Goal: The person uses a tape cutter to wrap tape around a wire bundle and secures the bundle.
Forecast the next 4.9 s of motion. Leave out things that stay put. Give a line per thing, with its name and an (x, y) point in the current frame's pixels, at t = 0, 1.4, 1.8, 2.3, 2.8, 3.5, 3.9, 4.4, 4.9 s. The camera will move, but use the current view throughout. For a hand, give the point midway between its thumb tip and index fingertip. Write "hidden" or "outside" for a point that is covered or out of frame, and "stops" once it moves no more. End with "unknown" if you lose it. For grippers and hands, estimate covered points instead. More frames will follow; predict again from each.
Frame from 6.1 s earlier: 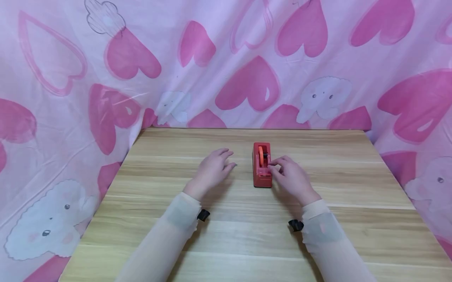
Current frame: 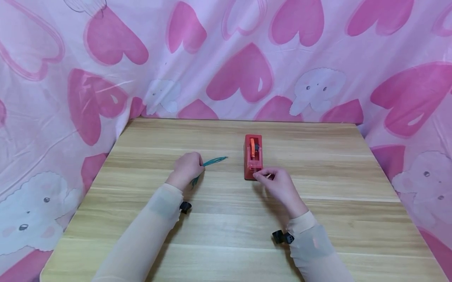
green wire bundle: (205, 164) (205, 163) (211, 169) (231, 177) (249, 177) (254, 173) stops
left hand: (202, 169) (204, 166) (209, 173) (231, 180) (249, 179) (254, 176) stops
right hand: (256, 177) (257, 177) (256, 176) (256, 175) (257, 176) (258, 179) (258, 181) (262, 184) (261, 168)

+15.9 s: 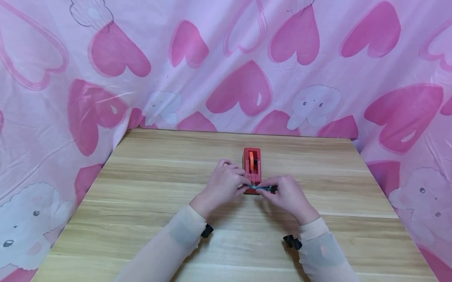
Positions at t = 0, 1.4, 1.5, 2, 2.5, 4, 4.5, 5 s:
right hand: (259, 192) (261, 184) (262, 183) (259, 184) stops

